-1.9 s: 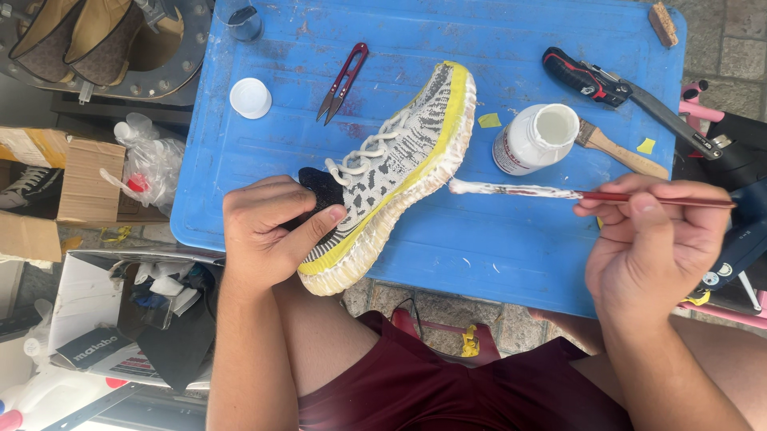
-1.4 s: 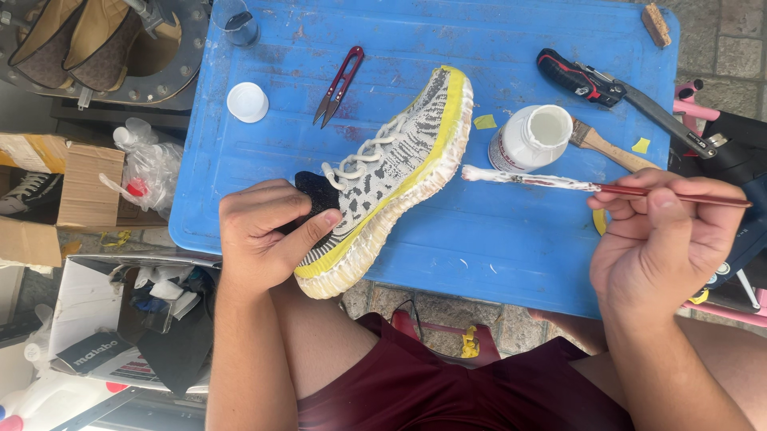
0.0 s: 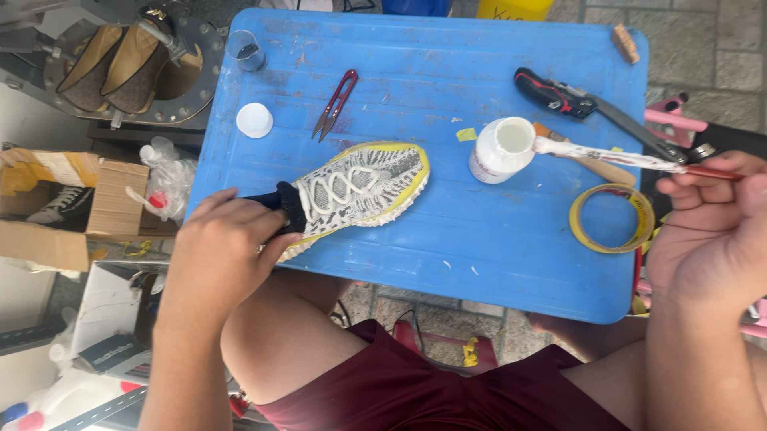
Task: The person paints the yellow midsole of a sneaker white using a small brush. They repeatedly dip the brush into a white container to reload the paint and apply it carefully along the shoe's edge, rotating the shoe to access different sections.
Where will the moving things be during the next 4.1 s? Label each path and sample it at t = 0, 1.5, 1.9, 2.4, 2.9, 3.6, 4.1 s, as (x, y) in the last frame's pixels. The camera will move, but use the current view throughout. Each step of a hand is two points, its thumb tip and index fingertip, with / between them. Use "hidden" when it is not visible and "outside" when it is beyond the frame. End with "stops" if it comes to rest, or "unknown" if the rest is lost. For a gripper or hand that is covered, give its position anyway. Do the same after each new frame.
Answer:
grey patterned sneaker with yellow-taped sole: (342, 198) (354, 175) (358, 158) (344, 157) (337, 152) (333, 135) (331, 138)
thin red-handled paintbrush: (671, 166) (534, 127) (550, 123) (593, 117) (651, 145) (629, 179) (563, 199)
left hand: (295, 233)/(282, 218) (326, 150)/(329, 116) (326, 128)/(323, 99) (316, 124)/(306, 99) (301, 119)/(289, 100) (286, 109)/(273, 98) (280, 114)/(268, 104)
right hand: (718, 182)/(723, 180) (533, 130)/(552, 117) (549, 118)/(571, 108) (637, 108)/(658, 104) (710, 156)/(693, 165) (690, 186)/(682, 192) (622, 198)/(619, 200)

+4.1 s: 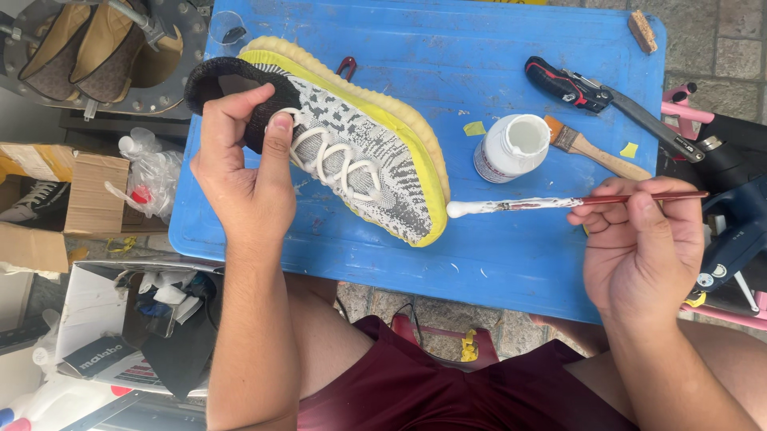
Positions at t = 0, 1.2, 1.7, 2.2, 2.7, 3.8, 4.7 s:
grey patterned sneaker with yellow-taped sole: (338, 139) (347, 146) (348, 145) (350, 149) (350, 150) (349, 150) (343, 148)
left hand: (283, 113)/(269, 103) (298, 124)/(283, 111) (302, 128)/(287, 115) (302, 129)/(287, 111) (304, 131)/(289, 119) (309, 132)/(294, 121) (303, 133)/(289, 121)
right hand: (644, 201)/(640, 203) (634, 199)/(632, 204) (643, 200)/(641, 206) (646, 201)/(645, 212) (650, 200)/(651, 217) (640, 206)/(649, 221) (637, 207)/(647, 226)

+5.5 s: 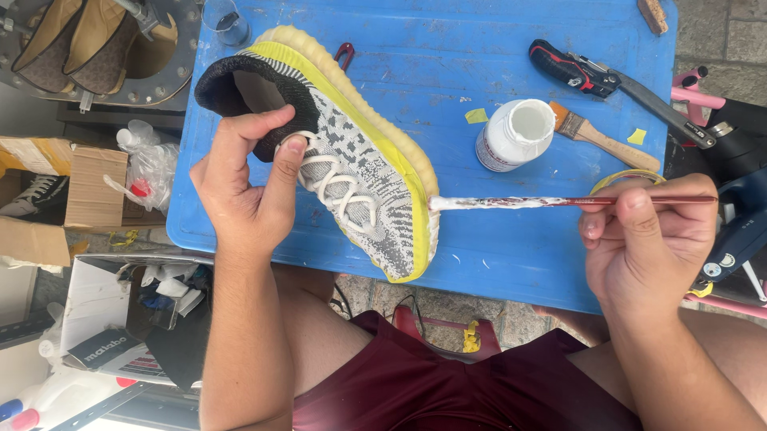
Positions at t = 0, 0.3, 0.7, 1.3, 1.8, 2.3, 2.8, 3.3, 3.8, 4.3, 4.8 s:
grey patterned sneaker with yellow-taped sole: (344, 148) (344, 149) (344, 153) (346, 161) (349, 173) (354, 191) (357, 194) (357, 186) (360, 174) (356, 167) (354, 166)
thin red-handled paintbrush: (574, 201) (587, 196) (579, 193) (567, 193) (711, 165) (622, 112) (565, 109) (700, 104) (660, 149) (563, 196) (574, 199)
left hand: (299, 135)/(284, 117) (303, 138)/(288, 127) (306, 148)/(292, 132) (314, 155)/(301, 137) (324, 161)/(314, 141) (340, 176)/(337, 157) (340, 176)/(340, 155) (333, 160)/(326, 139) (326, 148)/(316, 127) stops
right hand: (638, 198)/(644, 211) (646, 195)/(663, 206) (637, 187)/(646, 205) (622, 185)/(633, 202) (737, 185)/(730, 198) (646, 116)/(669, 108) (552, 108)/(585, 102) (759, 108)/(737, 129) (731, 146)/(711, 171) (625, 184)/(626, 198) (637, 185)/(643, 198)

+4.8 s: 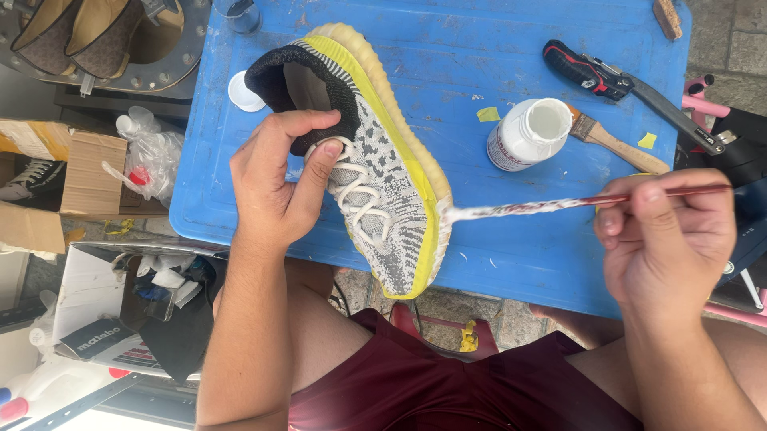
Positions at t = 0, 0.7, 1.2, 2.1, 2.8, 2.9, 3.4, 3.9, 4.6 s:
grey patterned sneaker with yellow-taped sole: (369, 159) (366, 162) (366, 161) (375, 181) (378, 198) (377, 202) (377, 207) (378, 200) (391, 179)
thin red-handled paintbrush: (587, 201) (570, 192) (568, 197) (668, 173) (753, 137) (702, 130) (575, 98) (593, 91) (716, 114)
left hand: (337, 139)/(329, 119) (329, 140)/(321, 121) (328, 140)/(317, 119) (350, 159)/(347, 138) (363, 165)/(363, 143) (361, 167)/(364, 145) (368, 170)/(369, 152) (365, 163)/(366, 142) (358, 140)/(359, 121)
right hand: (652, 189)/(657, 202) (630, 202)/(639, 203) (632, 201)/(641, 204) (746, 187)/(744, 187) outside (764, 143)/outside (563, 92)/(590, 77) (594, 75)/(623, 65) outside/(766, 142)

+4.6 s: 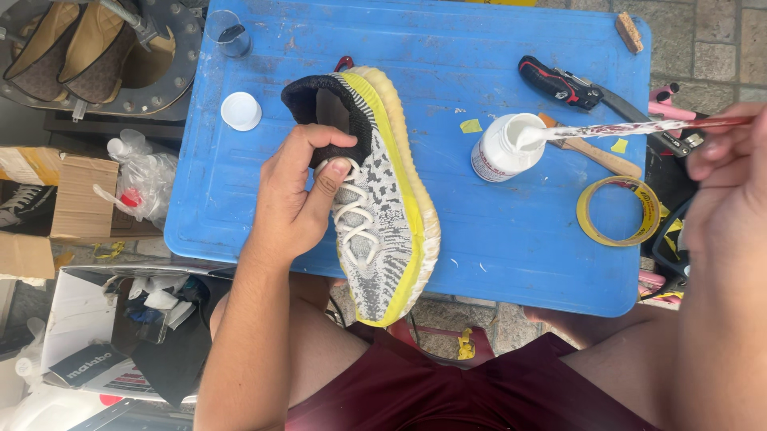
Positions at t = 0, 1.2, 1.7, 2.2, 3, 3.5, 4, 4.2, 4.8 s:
grey patterned sneaker with yellow-taped sole: (378, 194) (382, 196) (385, 192) (388, 193) (374, 185) (387, 202) (391, 212) (385, 212) (364, 213)
thin red-handled paintbrush: (677, 125) (575, 219) (567, 223) (577, 213) (579, 218) (562, 216) (563, 199) (561, 211) (679, 152)
left hand: (345, 158)/(345, 140) (354, 170)/(350, 152) (355, 167)/(353, 151) (355, 172)/(353, 154) (335, 162)/(326, 144) (355, 175)/(353, 159) (356, 188)/(353, 172) (351, 185)/(346, 169) (356, 187)/(360, 170)
right hand: (758, 137)/(723, 148) (626, 225)/(641, 223) (622, 227)/(637, 223) (630, 212)/(643, 213) (633, 221)/(644, 219) (618, 219)/(629, 217) (614, 213)/(628, 207) (611, 212)/(622, 213) (726, 178)/(709, 178)

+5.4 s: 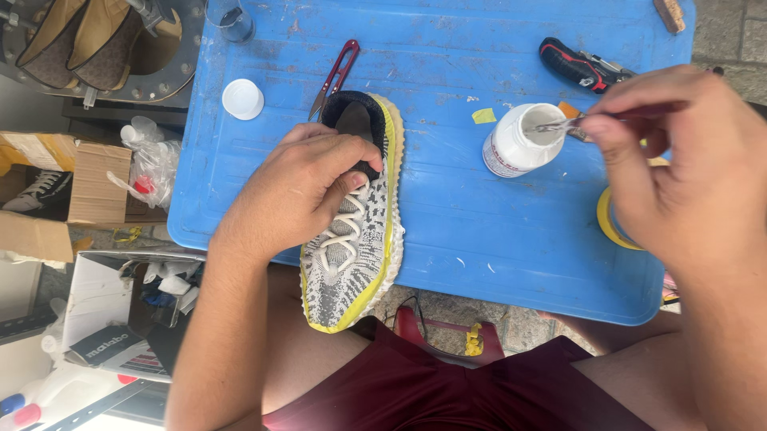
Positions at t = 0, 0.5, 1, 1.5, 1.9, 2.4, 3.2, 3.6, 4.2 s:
grey patterned sneaker with yellow-taped sole: (355, 212) (345, 190) (338, 186) (353, 168) (336, 177) (362, 222) (369, 231) (371, 225) (369, 220)
thin red-handled paintbrush: (605, 117) (583, 116) (603, 105) (693, 104) (720, 119) (595, 195) (546, 212) (553, 221) (562, 226)
left hand: (362, 176)/(376, 160) (329, 173)/(363, 178) (398, 194)/(377, 153) (364, 148)/(358, 139) (337, 144)/(332, 135) (358, 164)/(353, 157) (354, 164)/(363, 169) (353, 158)/(362, 159) (348, 155)/(357, 156)
right hand: (590, 122)/(622, 104) (568, 116)/(598, 106) (593, 100)/(623, 101) outside/(738, 133) outside/(752, 167) (663, 211)/(671, 211) (590, 230)/(623, 221) (597, 234)/(627, 227) (607, 242)/(638, 225)

